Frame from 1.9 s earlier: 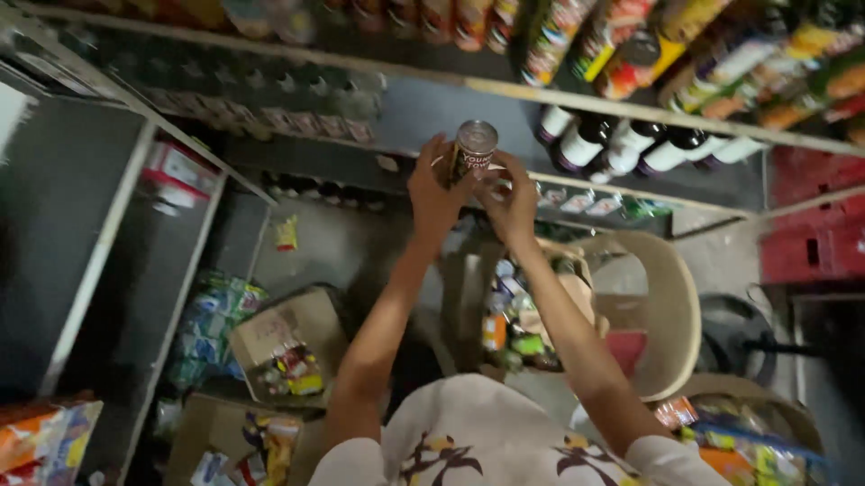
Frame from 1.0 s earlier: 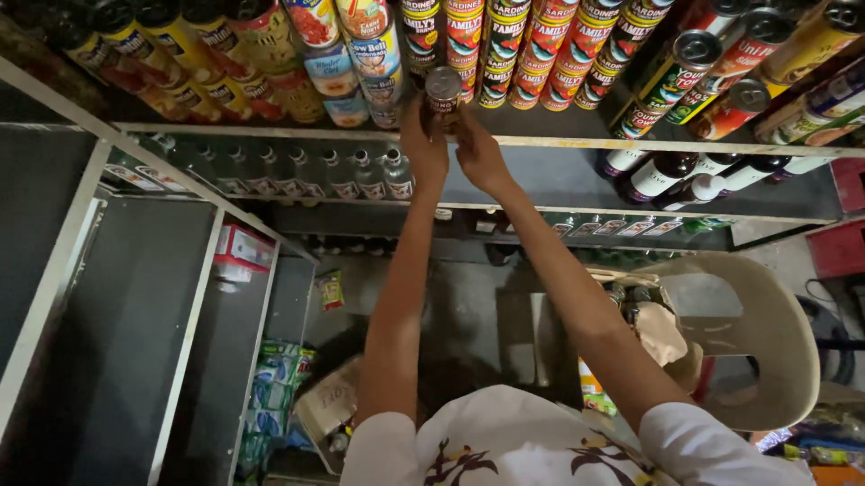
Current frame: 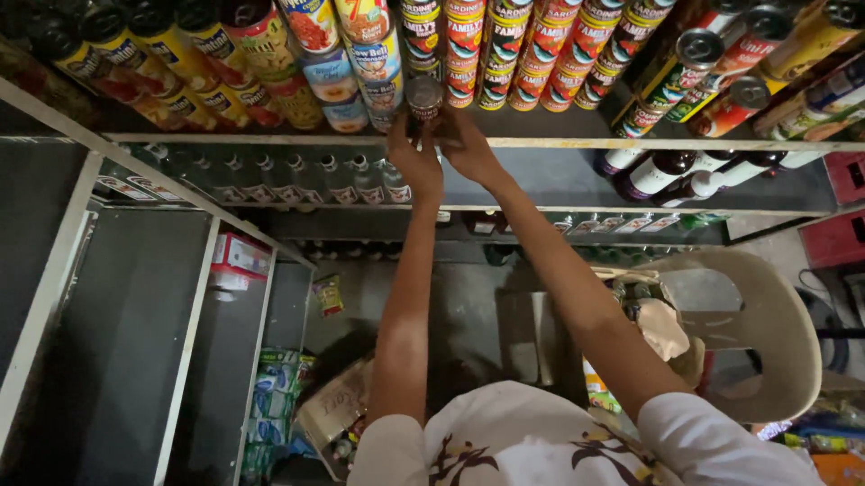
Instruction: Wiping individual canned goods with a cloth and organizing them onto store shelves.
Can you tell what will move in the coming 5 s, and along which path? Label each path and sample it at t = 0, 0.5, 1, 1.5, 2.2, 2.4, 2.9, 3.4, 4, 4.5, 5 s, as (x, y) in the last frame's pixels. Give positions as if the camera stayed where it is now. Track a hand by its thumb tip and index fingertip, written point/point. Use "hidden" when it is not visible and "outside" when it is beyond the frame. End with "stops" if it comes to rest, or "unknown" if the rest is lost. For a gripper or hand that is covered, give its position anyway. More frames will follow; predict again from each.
stacked pair of Young's Town sardine cans: (680, 72) (680, 72) (680, 72) (700, 74) (595, 63) (507, 64) (429, 73) (427, 76) (429, 67) stops
Young's Town sardine can: (638, 119) (638, 119) (638, 119) (638, 119) (638, 119) (638, 119) (638, 119) (638, 119) (638, 119) (653, 107) (532, 44)
left hand: (427, 124)/(408, 107) (426, 124)/(407, 106) (602, 115)/(592, 108) (699, 103)/(696, 59) (588, 102)/(582, 56) (498, 108)/(493, 66) (418, 108)/(408, 69) (422, 113)/(404, 76) (607, 135)/(612, 113) (657, 135)/(648, 99) (519, 86)/(503, 44)
right hand: (441, 146)/(438, 105) (441, 149)/(437, 101) (636, 122)/(638, 105) (703, 111)/(732, 64) (597, 116)/(626, 60) (521, 115)/(536, 62) (447, 124)/(448, 63) (444, 127)/(447, 64) (651, 145)/(673, 108) (650, 150)/(676, 105) (541, 115)/(556, 53)

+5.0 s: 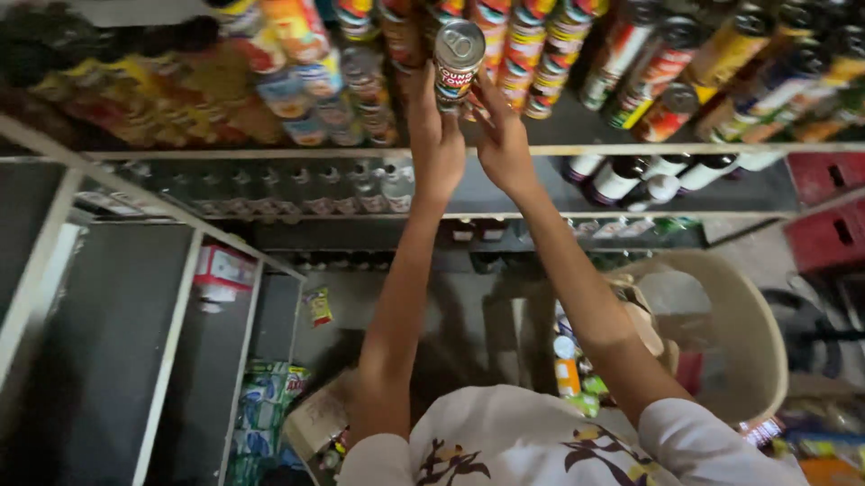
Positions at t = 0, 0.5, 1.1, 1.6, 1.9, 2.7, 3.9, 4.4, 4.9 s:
Young's Town sardine can: (457, 62) (361, 35) (351, 34) (348, 31) (356, 39) hidden hidden hidden hidden
Young's Town sardine can: hidden hidden hidden hidden hidden hidden (593, 287) (587, 299) (626, 304)
beige wiping cloth: (641, 328) (641, 328) (641, 328) (641, 328) (641, 328) (641, 328) (619, 330) (616, 334) (681, 296)
left hand: (449, 101)/(430, 63) (357, 77)/(338, 34) (356, 90)/(332, 49) (360, 97)/(336, 50) (379, 122)/(363, 89) (597, 266)/(598, 265) (614, 304)/(592, 289) (579, 292)/(569, 293) (634, 323)/(627, 286)
right hand: (475, 128)/(482, 70) (395, 103)/(384, 36) (389, 102)/(379, 37) (377, 102)/(378, 38) (411, 126)/(406, 67) (637, 272)/(635, 257) (631, 330)/(639, 318) (631, 336)/(634, 329) (711, 285)/(703, 275)

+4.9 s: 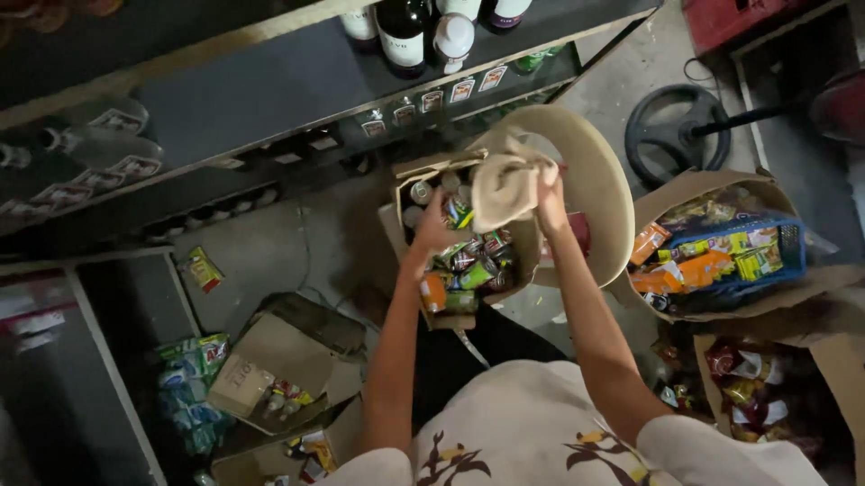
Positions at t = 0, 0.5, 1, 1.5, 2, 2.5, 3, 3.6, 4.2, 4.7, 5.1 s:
Young's Town sardine can: (457, 211) (480, 239) (474, 239) (478, 236) (480, 233) (483, 230) hidden hidden (518, 282) (519, 246) (477, 245)
beige wiping cloth: (507, 186) (486, 196) (581, 151) (491, 224) (498, 202) (507, 208) (496, 197) (496, 192) (457, 163) (512, 112) (459, 195)
left hand: (468, 229)/(456, 188) (510, 250)/(493, 195) (499, 224)/(461, 186) (485, 215)/(487, 198) (510, 227)/(513, 207) (495, 218)/(501, 191) (481, 206)/(485, 182) (459, 199)/(482, 186) (497, 243)/(522, 229) (505, 243)/(511, 212) (449, 206)/(475, 192)
right hand: (532, 167)/(527, 153) (511, 225)/(500, 175) (598, 191)/(592, 143) (530, 241)/(523, 204) (539, 218)/(549, 189) (526, 244)/(542, 182) (517, 252)/(534, 191) (518, 277)/(547, 199) (552, 197)/(535, 171) (576, 158)/(568, 157) (495, 254)/(492, 227)

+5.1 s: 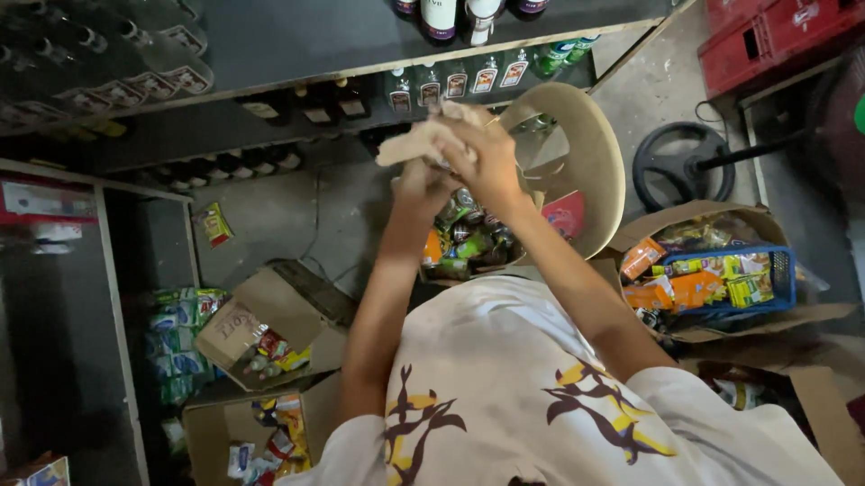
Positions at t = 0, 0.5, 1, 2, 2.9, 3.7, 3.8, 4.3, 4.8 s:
Young's Town sardine can: (435, 173) (442, 156) (393, 120) outside outside outside outside hidden hidden
beige wiping cloth: (432, 140) (492, 182) (469, 181) (469, 181) (469, 181) (469, 181) (469, 181) (469, 181) (461, 194)
left hand: (417, 135)/(443, 130) (414, 151)/(426, 147) (406, 142)/(387, 121) outside outside (147, 8)/outside (190, 34)/(168, 5) (387, 163)/(390, 160) (430, 228)/(432, 229)
right hand: (437, 151)/(437, 125) (481, 149)/(481, 138) (413, 133)/(416, 85) outside outside outside (228, 11)/outside (432, 148)/(430, 142) (460, 226)/(464, 218)

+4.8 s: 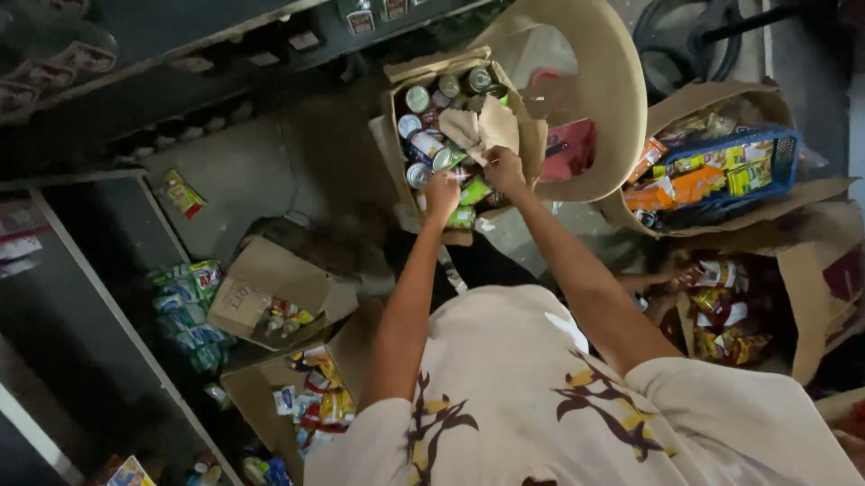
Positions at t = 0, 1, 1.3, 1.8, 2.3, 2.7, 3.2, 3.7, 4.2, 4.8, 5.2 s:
Young's Town sardine can: hidden hidden hidden (447, 189) (462, 173) (456, 152) (433, 149) (403, 145) (356, 138) (287, 176) (239, 203)
beige wiping cloth: (481, 131) (491, 118) (490, 128) (490, 128) (490, 128) (490, 128) (467, 125) (496, 131) (410, 125) (255, 184) (296, 73)
left hand: (453, 175)/(454, 175) (444, 178)/(440, 171) (429, 181)/(420, 165) (436, 180)/(424, 163) (443, 187)/(439, 178) (469, 166)/(448, 142) (469, 163)/(452, 137) (513, 158)/(496, 114) (360, 151)/(348, 118) (294, 186)/(230, 163) (278, 211)/(179, 193)
right hand: (484, 164)/(486, 154) (482, 150)/(497, 145) (450, 199)/(446, 185) (450, 199)/(448, 179) (458, 190)/(464, 159) (465, 165)/(458, 142) (477, 137)/(481, 110) (499, 141)/(490, 92) (427, 157)/(416, 85) (274, 216)/(237, 157) (266, 99)/(278, 82)

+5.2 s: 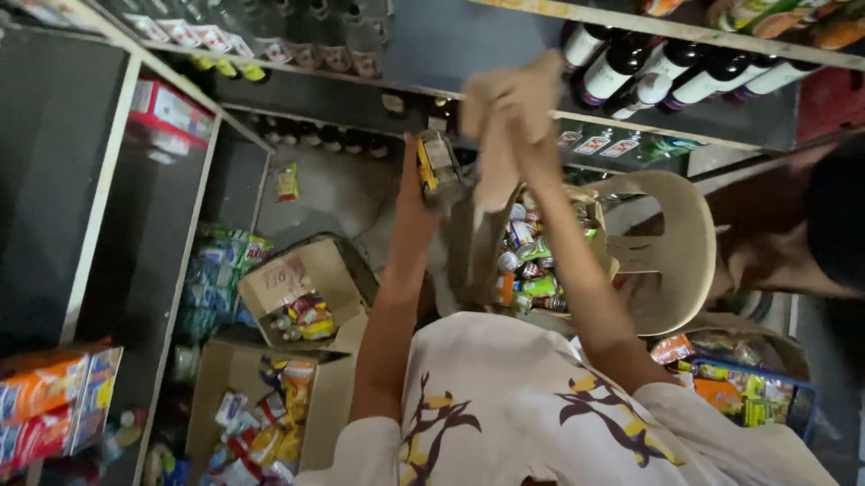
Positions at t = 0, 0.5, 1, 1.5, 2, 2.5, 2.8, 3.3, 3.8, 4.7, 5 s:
Young's Town sardine can: (438, 167) (468, 170) (509, 170) (548, 188) (560, 198) (548, 198) (518, 115) outside outside stops
beige wiping cloth: (508, 119) (502, 127) (562, 138) (605, 147) (618, 159) (540, 267) (533, 259) stops
left hand: (453, 189)/(413, 138) (465, 160)/(473, 136) (488, 145)/(512, 152) (562, 171)/(565, 168) (554, 166)/(576, 177) (556, 205)/(552, 179) (529, 127)/(515, 100) outside outside outside outside
right hand: (503, 117)/(505, 115) (490, 143)/(495, 126) (559, 136)/(557, 125) (602, 142)/(603, 135) (624, 159)/(642, 144) (549, 226)/(565, 219) (543, 136)/(542, 115) outside outside outside outside

